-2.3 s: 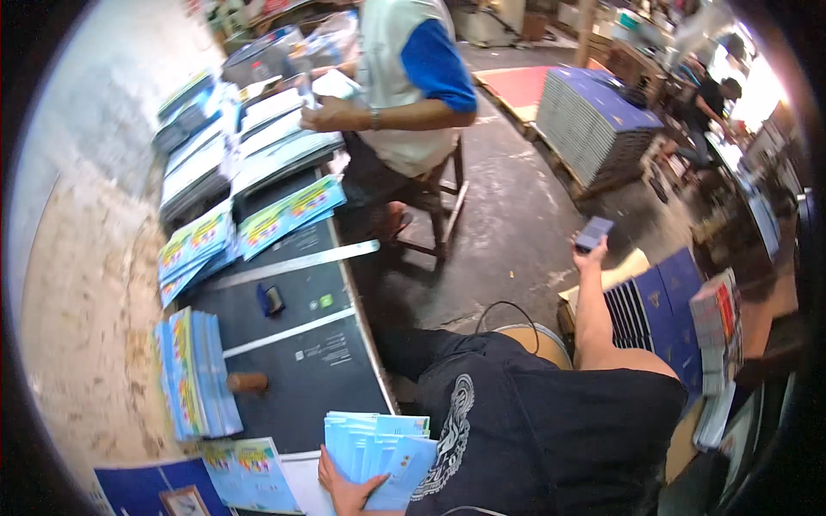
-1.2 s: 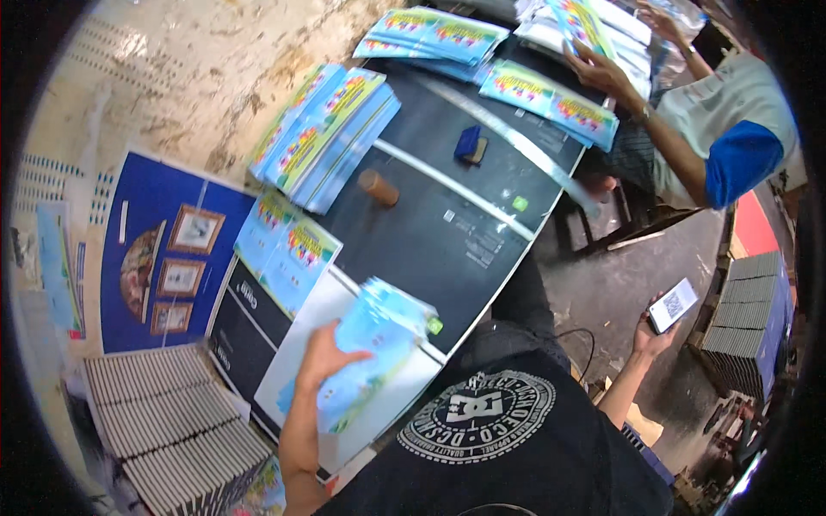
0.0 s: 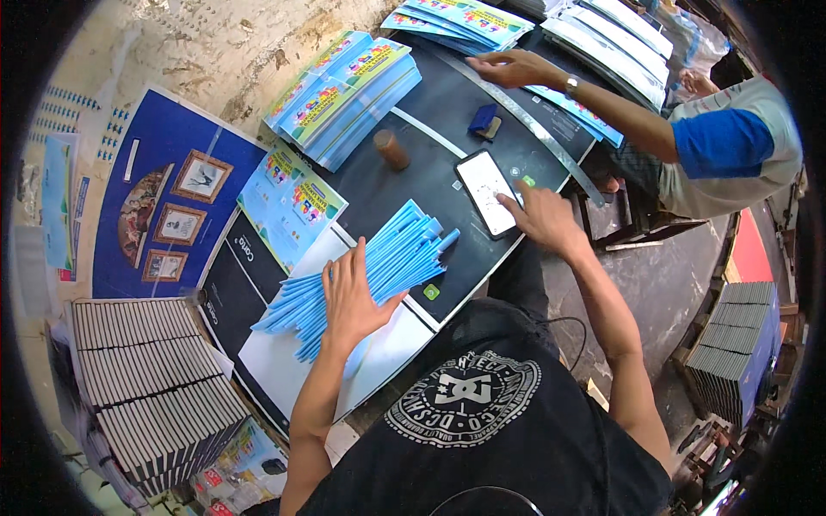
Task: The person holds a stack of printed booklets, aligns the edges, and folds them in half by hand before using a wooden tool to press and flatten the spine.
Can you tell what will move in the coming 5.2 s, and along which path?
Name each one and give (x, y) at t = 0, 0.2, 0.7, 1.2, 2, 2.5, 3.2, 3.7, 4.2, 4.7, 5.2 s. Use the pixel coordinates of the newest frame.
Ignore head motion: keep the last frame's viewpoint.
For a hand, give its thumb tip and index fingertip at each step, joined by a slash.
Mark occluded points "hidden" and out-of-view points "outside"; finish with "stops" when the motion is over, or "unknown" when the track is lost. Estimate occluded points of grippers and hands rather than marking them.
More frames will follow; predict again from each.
stack of light blue printed booklets: (366, 281) (345, 293) (350, 287) (356, 287) (360, 307) (371, 295) (371, 299) (368, 308) (376, 307) (371, 311) (369, 301)
left hand: (401, 293)/(359, 239) (405, 294)/(363, 238) (399, 300)/(358, 246) (357, 314)/(333, 280) (346, 342)/(317, 298) (359, 339)/(324, 286) (358, 325)/(344, 303) (348, 348)/(332, 318) (325, 345)/(322, 331) (322, 357)/(314, 337) (275, 346)/(284, 298)
right hand: (498, 195)/(515, 180) (377, 247)/(370, 154) (347, 306)/(339, 221) (381, 299)/(367, 262) (409, 305)/(396, 262) (424, 245)/(412, 211) (428, 284)/(422, 254) (438, 284)/(441, 266) (439, 284)/(444, 264) (444, 279)/(448, 262) (434, 291)/(425, 252)

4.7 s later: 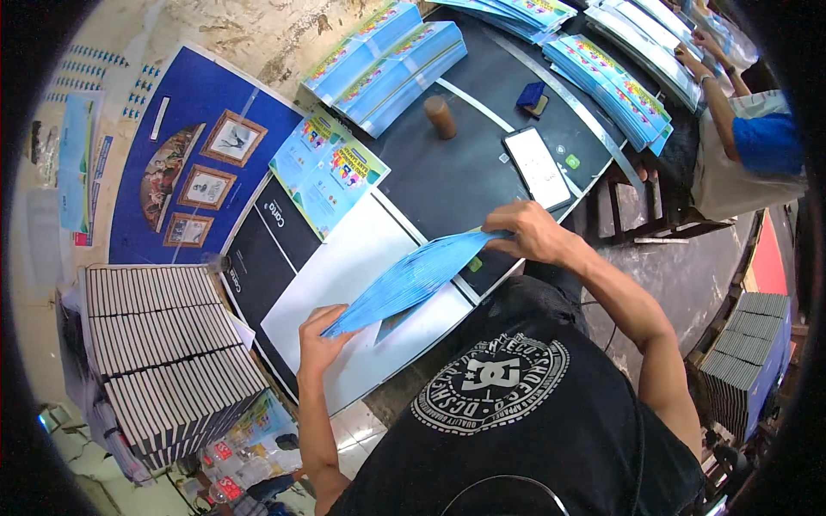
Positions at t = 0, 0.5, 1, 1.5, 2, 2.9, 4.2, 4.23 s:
stack of light blue printed booklets: (408, 280) (409, 269) (415, 264) (423, 267) (417, 254) (426, 264) (449, 271) (451, 271)
left hand: (350, 329)/(344, 307) (305, 314)/(315, 265) (409, 290)/(383, 251) (375, 322)/(346, 293) (382, 316)/(325, 288) (392, 316)/(358, 292) (415, 236)/(385, 214) (433, 227)/(406, 205)
right hand: (487, 249)/(492, 231) (476, 261)/(469, 220) (473, 254)/(476, 237) (485, 258)/(474, 208) (478, 251)/(480, 180) (497, 252)/(485, 215) (503, 252)/(504, 235) (503, 253)/(505, 234)

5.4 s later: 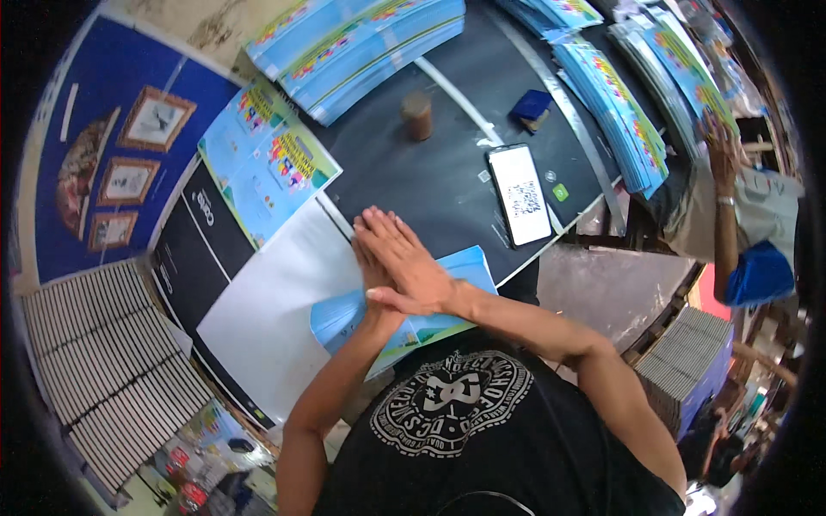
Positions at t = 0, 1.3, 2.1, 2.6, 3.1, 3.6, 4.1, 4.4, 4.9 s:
stack of light blue printed booklets: (404, 310) (412, 311) (408, 312) (405, 314) (408, 310) (391, 273) (378, 274) (370, 279) (388, 274)
left hand: (418, 245)/(392, 207) (360, 259)/(340, 228) (327, 263)/(308, 235) (332, 277)/(313, 246) (382, 320)/(359, 281) (348, 310)/(325, 284) (318, 331)/(278, 303) (313, 339)/(271, 309) (324, 326)/(286, 292)
right hand: (367, 305)/(361, 226) (406, 259)/(415, 195) (407, 259)/(414, 201) (407, 284)/(411, 237) (414, 302)/(407, 253) (398, 279)/(392, 257) (449, 278)/(466, 210) (450, 287)/(460, 220) (455, 274)/(467, 211)

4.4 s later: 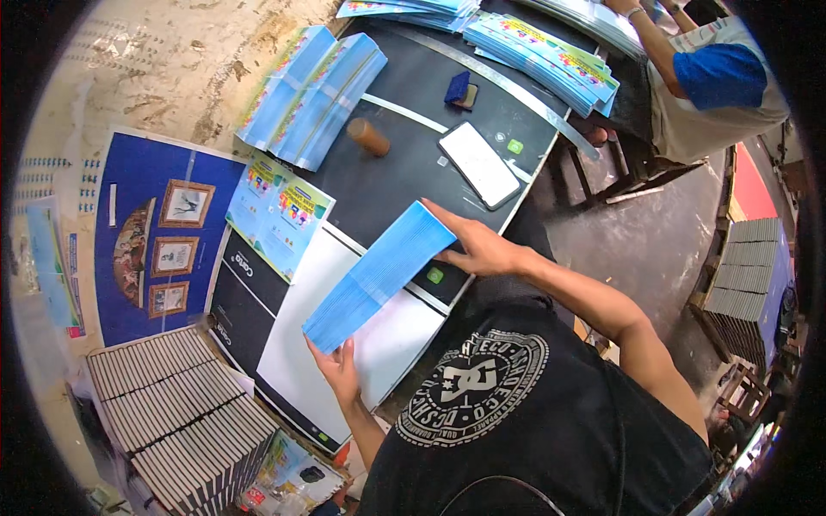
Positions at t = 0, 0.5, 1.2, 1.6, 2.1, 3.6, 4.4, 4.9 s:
stack of light blue printed booklets: (377, 275) (388, 265) (393, 269) (396, 276) (394, 271) (376, 229) (375, 245) (386, 243)
left hand: (349, 344)/(309, 327) (353, 328)/(312, 302) (414, 268)/(392, 251) (429, 266)/(405, 249) (379, 329)/(337, 312) (376, 267)/(344, 245) (372, 251)/(371, 236) (374, 247)/(371, 231)
right hand: (438, 257)/(427, 200) (442, 247)/(432, 191) (456, 231)/(444, 191) (468, 229)/(438, 190) (459, 236)/(444, 175) (465, 216)/(507, 154) (472, 206)/(504, 153) (473, 197)/(508, 140)

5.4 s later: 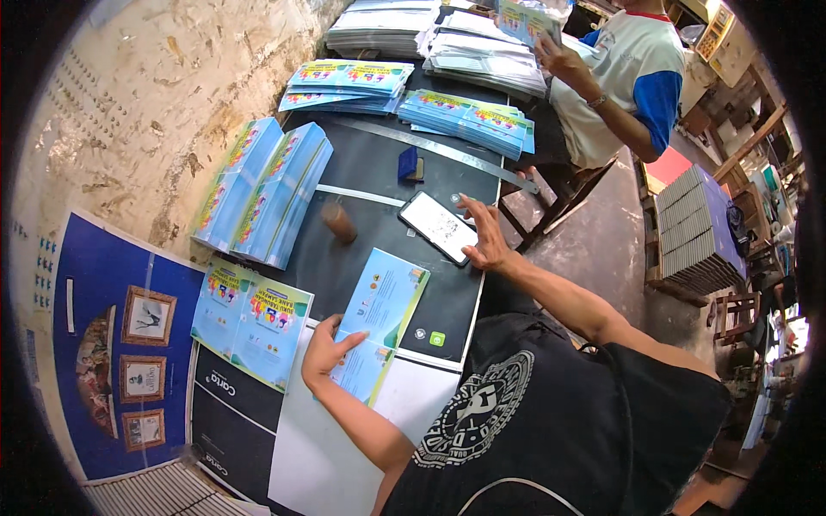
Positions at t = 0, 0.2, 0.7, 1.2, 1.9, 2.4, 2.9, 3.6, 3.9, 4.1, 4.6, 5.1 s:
right hand: (458, 251)/(464, 195) (455, 253)/(459, 198) (453, 271)/(448, 215) (457, 248)/(464, 201) (459, 251)/(465, 192) (460, 252)/(461, 192) (452, 261)/(446, 199) (449, 268)/(445, 204) (460, 249)/(463, 192) (452, 250)/(459, 193) (463, 246)/(466, 190) (447, 250)/(463, 189)

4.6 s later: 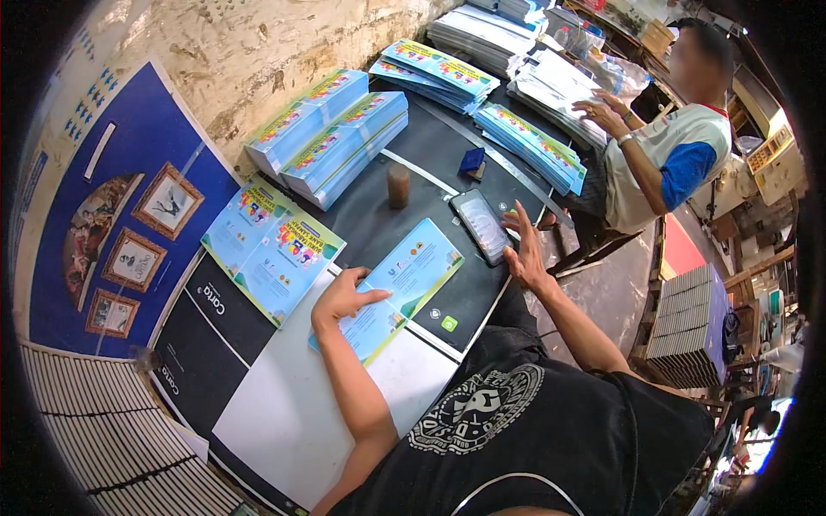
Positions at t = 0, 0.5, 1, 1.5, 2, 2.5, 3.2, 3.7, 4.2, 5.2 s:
stack of light blue printed booklets: (390, 290) (394, 289) (405, 288) (405, 257) (404, 262) (403, 260) (391, 292) (409, 322) (382, 306) (379, 339)
black smartphone: (481, 226) (483, 223) (503, 203) (278, 364) hidden hidden hidden hidden hidden hidden
left hand: (388, 294)/(375, 280) (393, 296)/(380, 281) (408, 287)/(394, 273) (404, 263)/(385, 247) (403, 272)/(387, 255) (403, 269)/(385, 254) (401, 305)/(379, 283) (356, 402)/(323, 384) (350, 386)/(305, 379) (381, 369)/(348, 354)
right hand: (502, 249)/(519, 202) (483, 250)/(516, 201) (518, 216)/(518, 194) (316, 388)/(264, 322) unknown

